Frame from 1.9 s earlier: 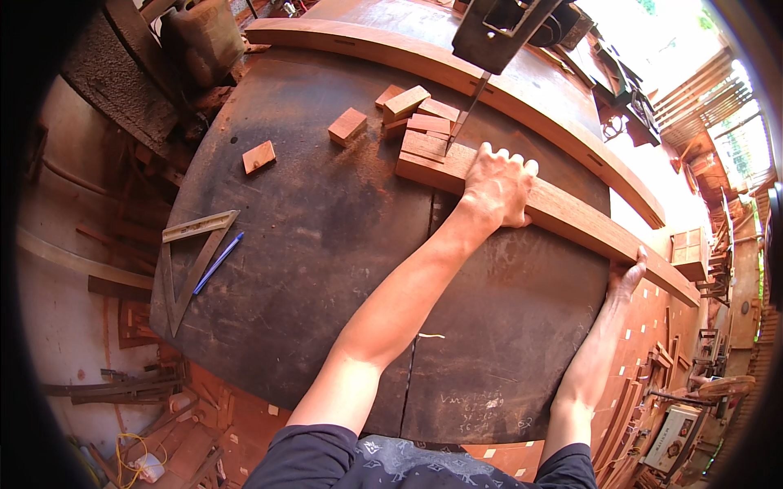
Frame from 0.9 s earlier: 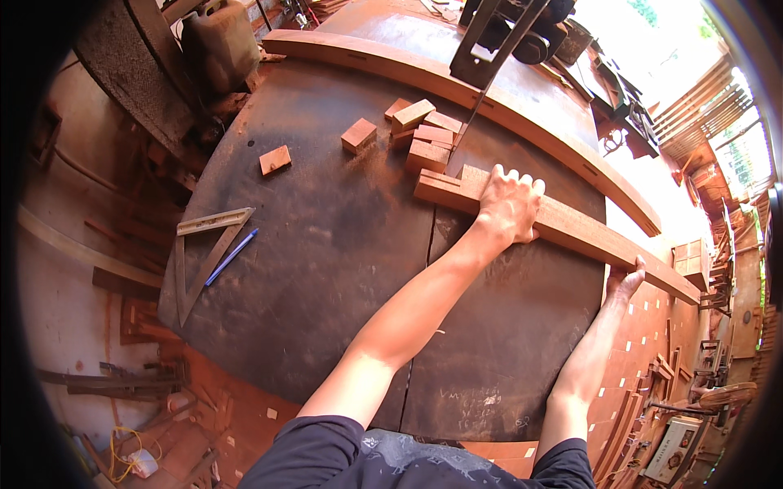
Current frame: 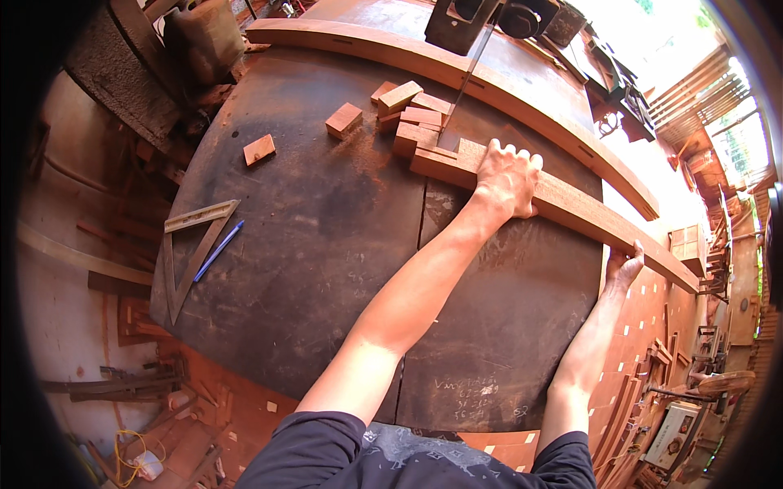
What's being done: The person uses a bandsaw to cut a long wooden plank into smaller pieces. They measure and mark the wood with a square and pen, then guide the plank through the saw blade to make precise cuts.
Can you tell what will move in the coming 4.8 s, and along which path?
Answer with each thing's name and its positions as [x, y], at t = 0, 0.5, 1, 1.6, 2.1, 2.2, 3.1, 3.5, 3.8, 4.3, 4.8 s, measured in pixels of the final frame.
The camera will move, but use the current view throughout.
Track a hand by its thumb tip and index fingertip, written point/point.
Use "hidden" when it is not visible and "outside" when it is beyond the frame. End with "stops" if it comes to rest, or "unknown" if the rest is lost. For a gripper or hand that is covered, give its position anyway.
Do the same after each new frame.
long wooden plank with slotted ends: [569, 204] [566, 205] [567, 204] [569, 205] [571, 204] [571, 203] [573, 203] [599, 246] [649, 309] [737, 332] hidden
left hand: [531, 209]/[527, 169] [530, 209]/[527, 170] [530, 208]/[527, 169] [531, 207]/[528, 168] [530, 206]/[527, 166] [530, 207]/[527, 166] [525, 206]/[521, 161] [545, 258]/[538, 218] [578, 322]/[568, 279] [652, 450]/[722, 369] unknown
right hand: [638, 241]/[632, 232] [638, 242]/[632, 232] [638, 242]/[633, 232] [638, 241]/[632, 230] [638, 241]/[632, 230] [637, 240]/[631, 230] [631, 234]/[625, 224] [674, 267]/[666, 252] [747, 340]/[746, 300] unknown

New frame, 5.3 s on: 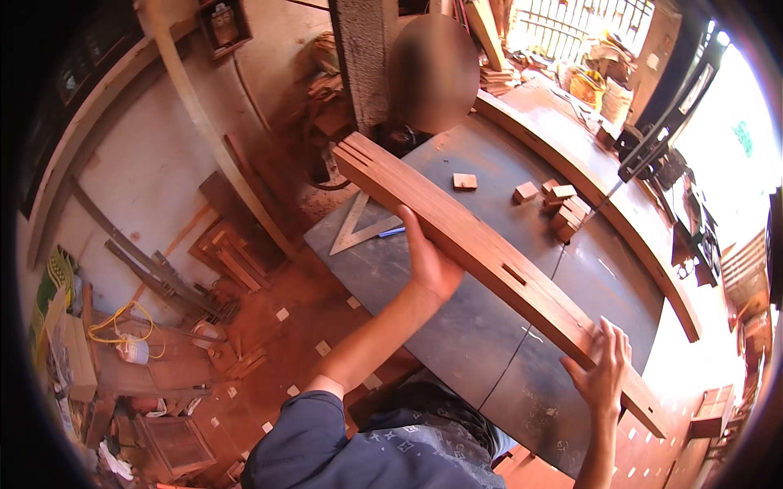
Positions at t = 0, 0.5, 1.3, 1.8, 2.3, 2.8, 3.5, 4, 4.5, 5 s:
long wooden plank with slotted ends: [502, 269] [582, 340] [579, 350] [604, 351] [613, 334] [626, 318] [627, 313] stops
left hand: [397, 207]/[448, 198] [553, 364]/[573, 325] [547, 342]/[561, 307] [568, 323]/[581, 302] [518, 268]/[518, 265] [537, 244]/[533, 243] [536, 240]/[536, 241] [539, 237]/[539, 238] stops
right hand: [565, 361]/[603, 319] [594, 379]/[626, 359] [657, 386]/[642, 393] [673, 370]/[668, 368] [668, 366]/[662, 361] [674, 355]/[669, 352] stops

